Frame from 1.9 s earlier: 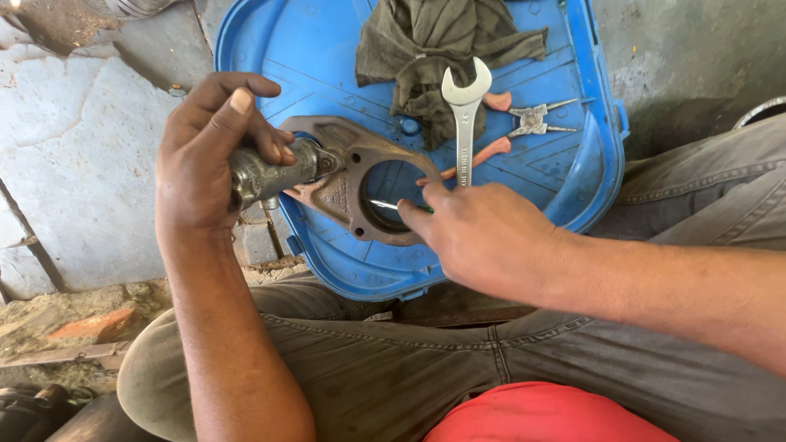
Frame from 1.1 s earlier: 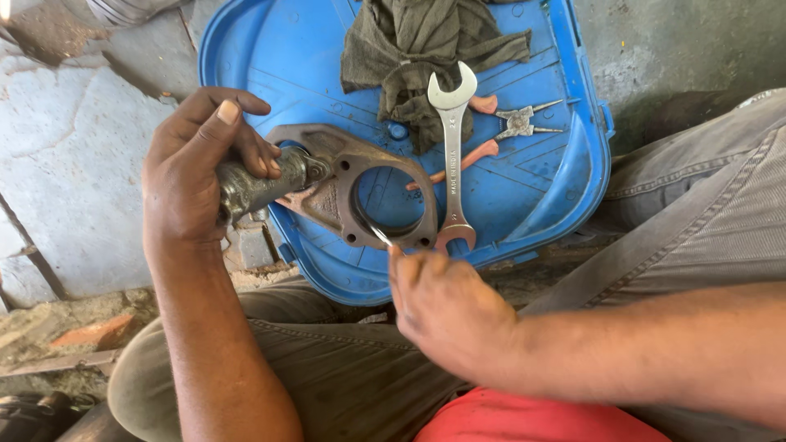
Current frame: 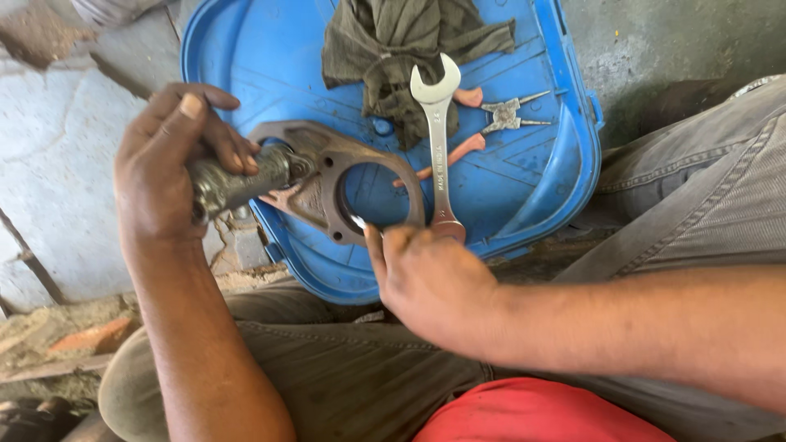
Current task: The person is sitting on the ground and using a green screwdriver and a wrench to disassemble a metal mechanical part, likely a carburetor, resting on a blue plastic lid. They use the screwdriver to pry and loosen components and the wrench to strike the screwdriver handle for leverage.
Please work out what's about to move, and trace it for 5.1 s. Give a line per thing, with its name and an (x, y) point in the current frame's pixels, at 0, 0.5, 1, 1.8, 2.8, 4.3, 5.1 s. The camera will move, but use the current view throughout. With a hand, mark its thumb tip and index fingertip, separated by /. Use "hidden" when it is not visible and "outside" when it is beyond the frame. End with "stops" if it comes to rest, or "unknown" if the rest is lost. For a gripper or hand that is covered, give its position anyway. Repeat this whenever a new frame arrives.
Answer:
green-handled screwdriver: (368, 228) (379, 170) (361, 176) (360, 172) (373, 221) (412, 243) (383, 244)
left hand: (192, 97)/(228, 104) (208, 86)/(239, 97) (187, 83)/(226, 92) (188, 85)/(227, 90) (204, 94)/(238, 100) (223, 90)/(250, 113) (208, 99)/(239, 128)
right hand: (411, 272)/(374, 225) (432, 217)/(405, 172) (374, 185)/(406, 184) (414, 205)/(421, 188) (409, 230)/(419, 225) (459, 269)/(423, 241) (437, 258)/(419, 238)

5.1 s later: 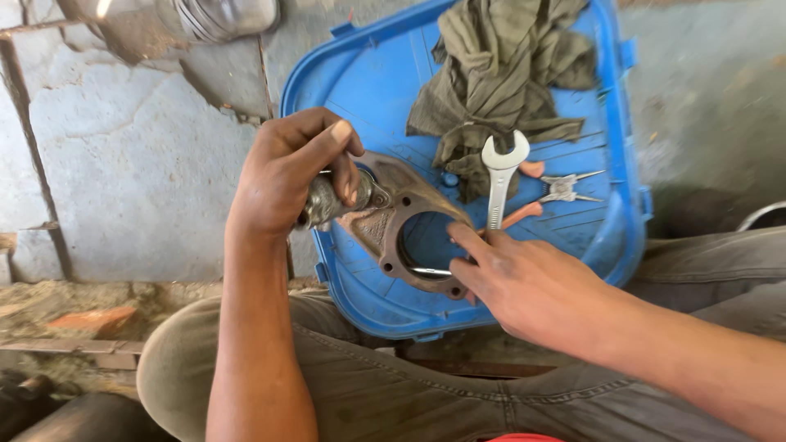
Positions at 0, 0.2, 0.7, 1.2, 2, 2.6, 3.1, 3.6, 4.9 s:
green-handled screwdriver: (440, 273) (428, 298) (418, 318) (505, 278) (388, 240) (375, 244) (425, 198) (431, 203) (411, 194)
silver open-ended wrench: (496, 205) (496, 205) (496, 205) (496, 205) (496, 205) (485, 185) (528, 193) (560, 207) (524, 220)
metal flange with cylinder: (378, 210) (381, 214) (415, 197) stops
left hand: (346, 121)/(355, 148) (381, 131)/(367, 164) (358, 150)/(279, 84) (404, 350)/(384, 313) (391, 254)/(409, 250) (396, 267)/(390, 239) (434, 220)/(424, 189) (439, 227)/(425, 195) (423, 223)/(414, 194)
right hand: (490, 293)/(475, 271) (466, 332)/(461, 306) (469, 348)/(453, 313) (521, 287)/(493, 249) (541, 198)/(549, 176) (491, 223)/(503, 225) (552, 235)/(529, 195) (574, 257)/(559, 220) (553, 249)/(540, 189)

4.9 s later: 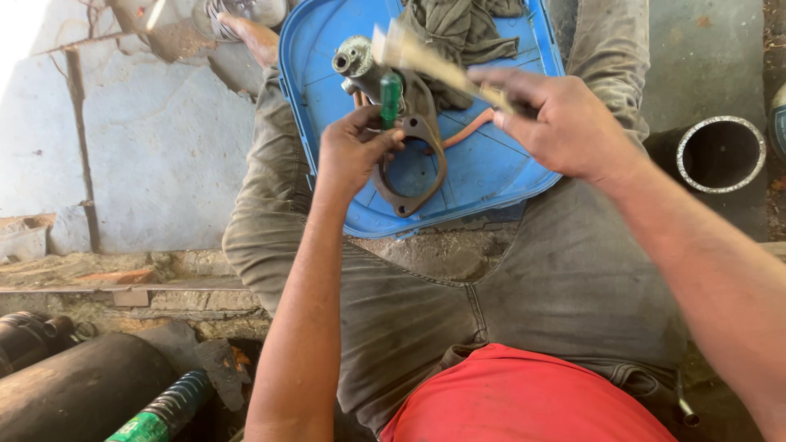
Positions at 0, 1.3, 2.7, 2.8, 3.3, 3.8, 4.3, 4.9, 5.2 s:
green-handled screwdriver: (389, 109) (388, 115) (356, 110) (367, 110) (384, 126) (433, 208) (419, 200) (425, 211) (413, 215)
silver open-ended wrench: (464, 81) (435, 101) (446, 102) (448, 98) (442, 115) (514, 175) (481, 234) (479, 261) (473, 299)
left hand: (399, 134)/(393, 112) (401, 131)/(392, 106) (376, 129)/(365, 106) (385, 126)/(375, 114) (400, 141)/(390, 126) (430, 229)/(442, 195) (442, 224)/(430, 194) (434, 213)/(426, 182) (430, 204)/(417, 182)
right hand: (495, 114)/(479, 59) (476, 137)/(446, 85) (488, 140)/(462, 90) (488, 137)/(464, 85) (486, 141)/(461, 91) (534, 204)/(533, 187) (503, 241)/(503, 224) (494, 275)/(492, 246) (484, 291)/(486, 266)

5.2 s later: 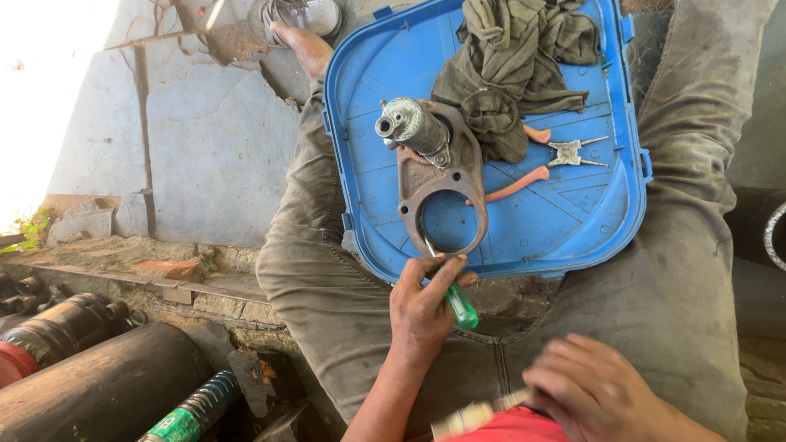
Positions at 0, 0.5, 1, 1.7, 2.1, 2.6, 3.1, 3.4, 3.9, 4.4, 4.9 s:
silver open-ended wrench: (510, 401) (495, 374) (487, 368) (478, 342) (476, 391) (474, 386) (484, 342) (489, 349) (483, 350) stops
right hand: (523, 393)/(529, 370) (510, 368)/(518, 353) (507, 365)/(513, 349) (496, 371)/(505, 351) (497, 384)/(504, 371) (494, 396)/(503, 379) (498, 366)/(510, 351) (501, 364)/(514, 347) (493, 369)/(504, 355) stops

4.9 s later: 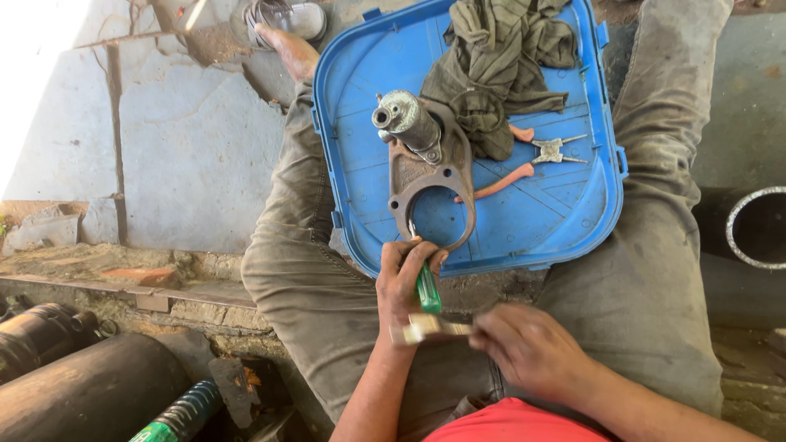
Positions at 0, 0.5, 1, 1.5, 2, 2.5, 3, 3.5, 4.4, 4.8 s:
green-handled screwdriver: (424, 277) (425, 274) (421, 268) (422, 264) (424, 265) (426, 264) (427, 263) (428, 262) (427, 256) (431, 254)
silver open-ended wrench: (462, 329) (461, 319) (447, 315) (450, 311) (450, 312) (453, 309) (452, 309) (458, 312) (461, 303) (463, 295)
right hand: (472, 345)/(483, 329) (472, 335)/(478, 319) (464, 339)/(469, 330) (457, 332)/(469, 325) (457, 333)/(469, 325) (461, 328)/(470, 318) (464, 322)/(468, 310) (468, 317)/(474, 308) (469, 311)/(479, 302) (471, 306)/(480, 297)

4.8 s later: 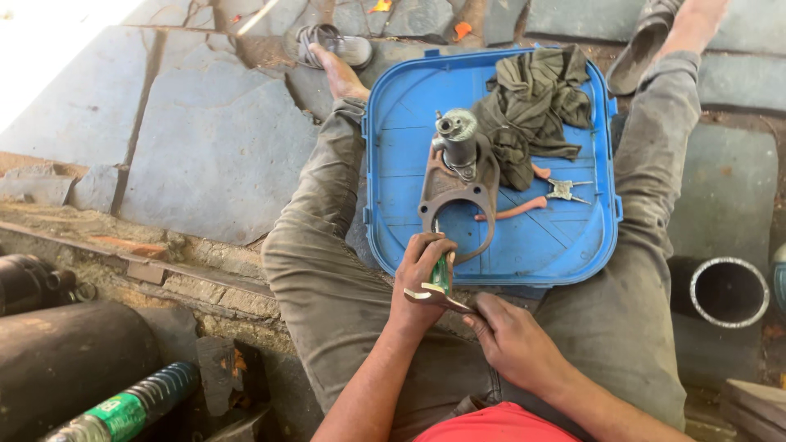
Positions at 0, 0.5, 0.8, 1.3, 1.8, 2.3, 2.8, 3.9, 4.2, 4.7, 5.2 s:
green-handled screwdriver: (440, 264) (442, 258) (443, 254) (435, 258) (438, 254) (430, 254) (435, 246) (443, 239) (439, 240) (429, 248) (435, 244)
silver open-ended wrench: (461, 308) (462, 300) (462, 297) (454, 313) (453, 300) (439, 302) (442, 295) (443, 283) (441, 281) (438, 305) (441, 283)
left hand: (451, 256)/(452, 244) (451, 251)/(451, 237) (450, 249)/(450, 231) (445, 250)/(444, 235) (447, 251)/(446, 236) (439, 248)/(439, 234) (444, 247)/(443, 231) stops
right hand: (467, 319)/(475, 312) (468, 316)/(476, 311) (467, 312)/(469, 304) (456, 323)/(459, 311) (454, 314)/(465, 311) (442, 315)/(442, 303) (443, 304)/(447, 301) (443, 299)/(450, 292) (441, 298)/(447, 293) (437, 317)/(438, 302) (440, 297)/(452, 294)

